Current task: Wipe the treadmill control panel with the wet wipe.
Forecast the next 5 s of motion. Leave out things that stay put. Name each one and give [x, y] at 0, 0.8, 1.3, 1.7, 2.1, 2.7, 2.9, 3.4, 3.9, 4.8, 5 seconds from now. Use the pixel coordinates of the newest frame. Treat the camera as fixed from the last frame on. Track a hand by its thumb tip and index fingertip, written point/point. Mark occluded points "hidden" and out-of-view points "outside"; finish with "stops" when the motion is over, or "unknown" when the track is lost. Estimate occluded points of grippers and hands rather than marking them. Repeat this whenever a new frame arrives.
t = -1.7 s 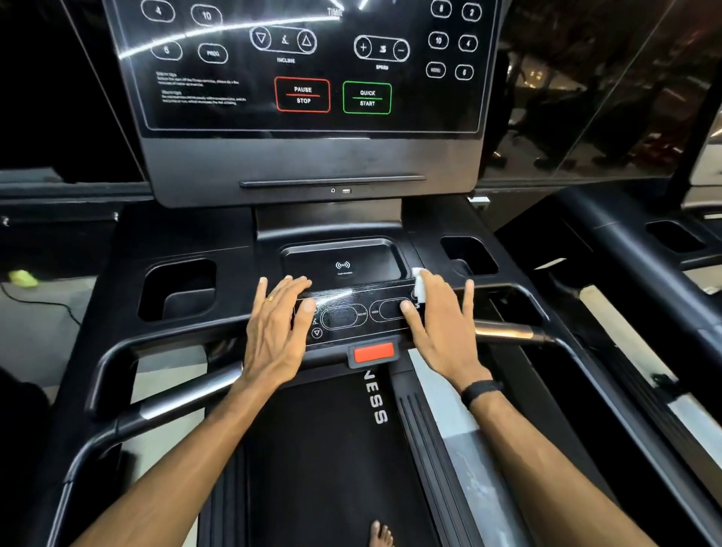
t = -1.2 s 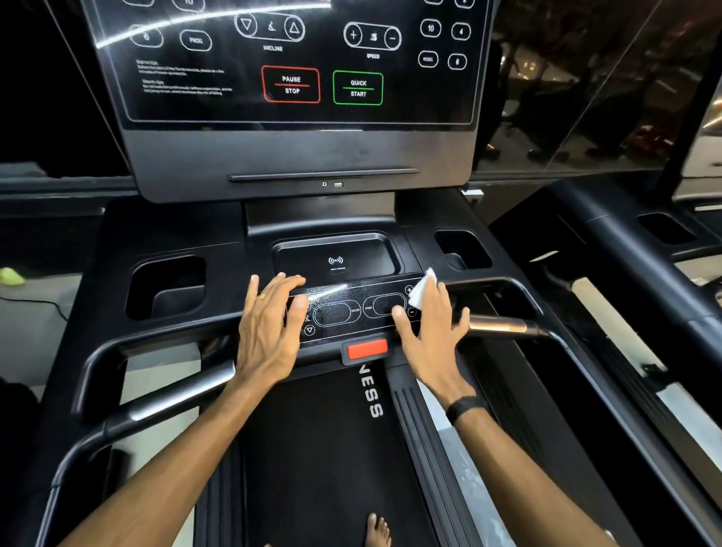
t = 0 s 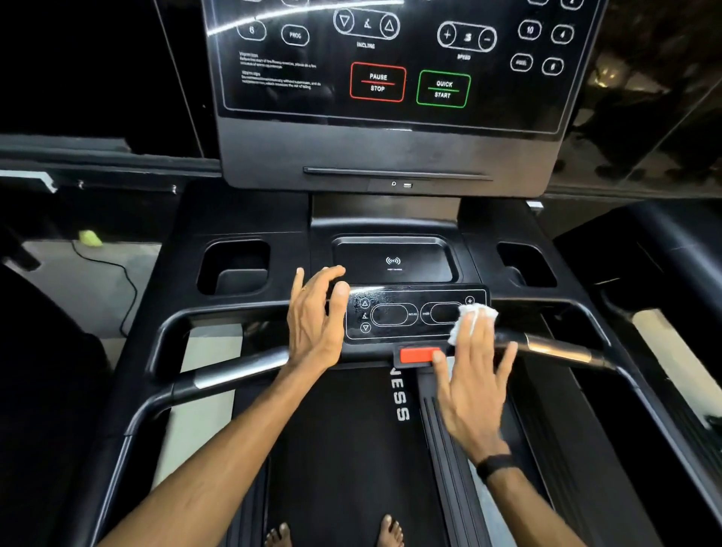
white wet wipe: [472, 321] [364, 303] [478, 292] [447, 283] [360, 306] [446, 337] [465, 337] [462, 346] [384, 364] [314, 338] [230, 358]
left hand: [338, 276]/[345, 273] [331, 281]/[351, 279] [338, 277]/[352, 278] [340, 274]/[354, 279] [337, 277]/[356, 280] [343, 277]/[360, 278] [344, 281]/[360, 281] [342, 281]/[358, 283] [334, 281]/[357, 285] [273, 307]/[293, 290] [161, 341]/[181, 315]
right hand: [444, 348]/[476, 314] [349, 349]/[370, 298] [448, 322]/[476, 286] [407, 316]/[440, 279] [338, 356]/[357, 306] [407, 356]/[448, 330] [430, 336]/[467, 331] [420, 346]/[468, 339] [342, 384]/[391, 355] [276, 409]/[286, 343] [211, 454]/[198, 372]

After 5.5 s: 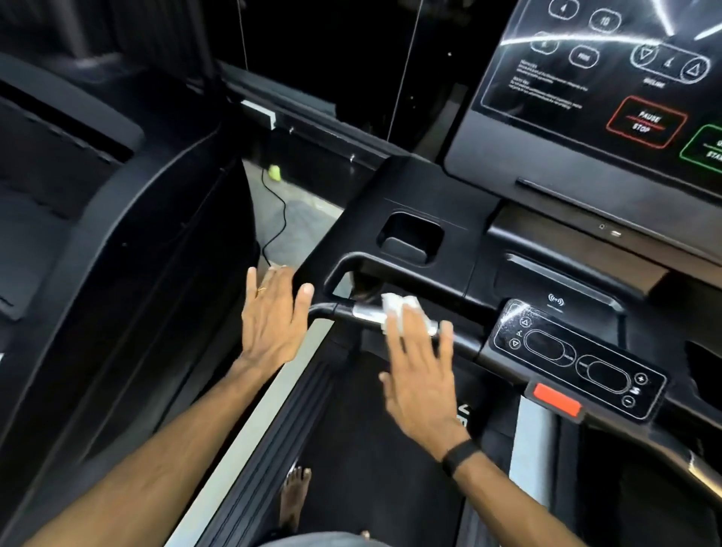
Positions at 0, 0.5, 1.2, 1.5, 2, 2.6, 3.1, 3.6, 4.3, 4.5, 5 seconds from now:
white wet wipe: [404, 312] [425, 317] [453, 324] [341, 303] [370, 320] [352, 317] [466, 354] [661, 435] outside outside [673, 445]
left hand: [300, 283]/[291, 276] [312, 284]/[292, 278] [313, 283]/[291, 277] [310, 280]/[291, 279] [313, 282]/[294, 278] [344, 295]/[330, 280] [467, 328]/[457, 306] [569, 374]/[567, 330] [703, 419]/[650, 394] [693, 412]/[649, 392] [687, 406]/[648, 400]
right hand: [391, 376]/[401, 310] [318, 339]/[345, 293] [419, 377]/[451, 327] [350, 353]/[341, 304] [393, 330]/[384, 330] [375, 332]/[362, 329] [490, 379]/[471, 360] [683, 451]/[678, 435] outside outside [692, 492]/[674, 427]

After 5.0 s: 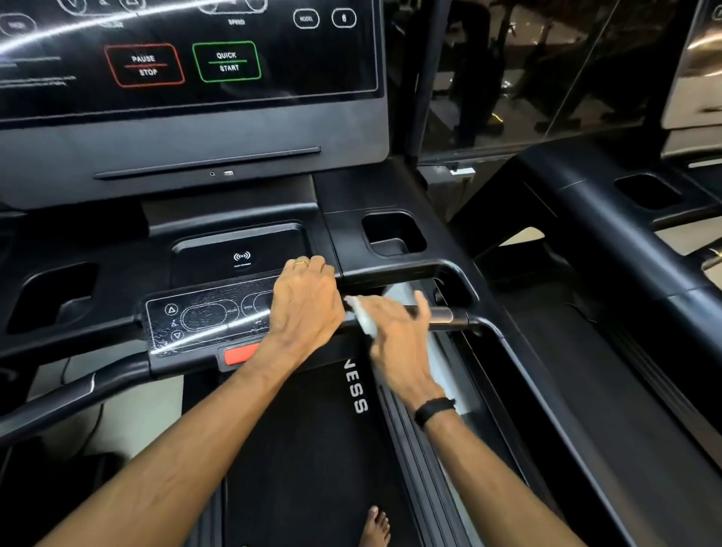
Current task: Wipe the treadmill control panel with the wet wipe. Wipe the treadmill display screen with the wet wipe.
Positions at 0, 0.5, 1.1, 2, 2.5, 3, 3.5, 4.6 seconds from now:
white wet wipe: [361, 314] [452, 312] [430, 309] [451, 318] [463, 321] [406, 312] hidden [173, 455]
left hand: [330, 283]/[321, 295] [329, 286]/[318, 297] [323, 290]/[321, 298] [330, 292]/[322, 299] [327, 292]/[323, 300] [326, 291]/[324, 298] [330, 293]/[325, 300] [99, 448]/[84, 395]
right hand: [387, 338]/[356, 299] [425, 353]/[446, 309] [395, 347]/[437, 309] [409, 348]/[457, 309] [426, 374]/[469, 320] [394, 361]/[397, 296] [338, 352]/[333, 304] [195, 454]/[160, 439]

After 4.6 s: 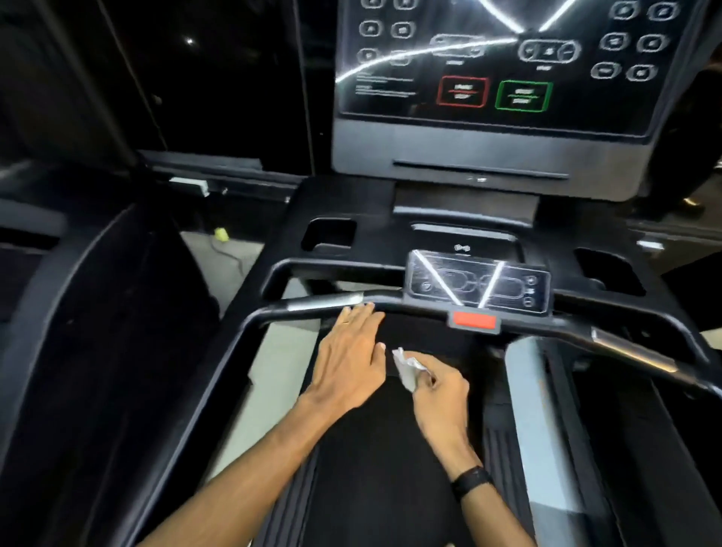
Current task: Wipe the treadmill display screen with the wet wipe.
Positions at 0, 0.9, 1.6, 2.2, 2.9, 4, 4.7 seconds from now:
white wet wipe: [407, 369] [222, 331] [219, 343] outside outside outside hidden
left hand: [380, 336]/[378, 298] [173, 373]/[172, 361] [131, 400]/[158, 396] outside outside outside outside/[124, 522]
right hand: [422, 375]/[403, 353] [193, 355]/[220, 316] [190, 372]/[215, 332] outside/[107, 522] outside outside outside

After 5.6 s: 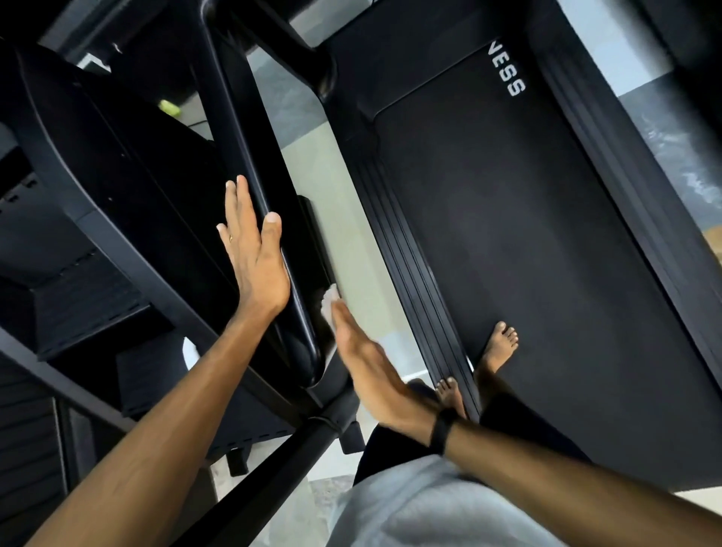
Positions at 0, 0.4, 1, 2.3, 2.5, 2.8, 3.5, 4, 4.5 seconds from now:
white wet wipe: [331, 305] [334, 287] [324, 288] [297, 202] [312, 260] [294, 192] [300, 225] [293, 202] [290, 190]
left hand: [269, 212]/[239, 180] [269, 212]/[241, 180] [267, 212]/[240, 156] [262, 165]/[245, 127] [265, 158]/[223, 100] [255, 138]/[214, 93] [247, 125]/[217, 91] [234, 118]/[219, 94] [234, 128]/[218, 103]
right hand: [326, 328]/[325, 304] [336, 305]/[329, 289] [324, 293]/[322, 281] [303, 221]/[302, 209] [307, 267]/[305, 248] [295, 192]/[292, 188] [297, 235]/[297, 222] [289, 196]/[296, 202] [281, 192]/[293, 194]

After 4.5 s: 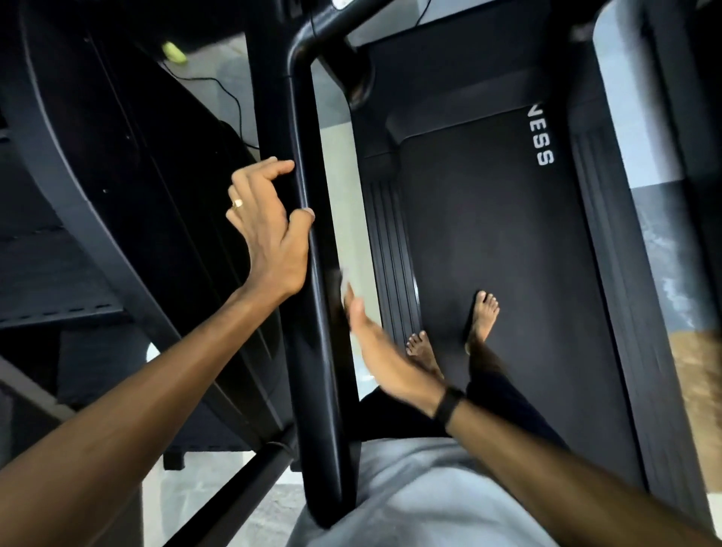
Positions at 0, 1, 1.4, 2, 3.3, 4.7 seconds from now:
white wet wipe: [344, 290] [344, 266] [344, 232] [326, 168] [259, 112] [285, 272]
left hand: [300, 209]/[286, 170] [264, 145]/[282, 140] [265, 144]/[277, 143] [284, 143]/[256, 114] [201, 175]/[178, 163] [196, 373]/[229, 363]
right hand: [341, 304]/[341, 283] [332, 310]/[333, 261] [334, 275]/[332, 234] [308, 196]/[313, 166] [268, 154]/[260, 128] [320, 292]/[296, 299]

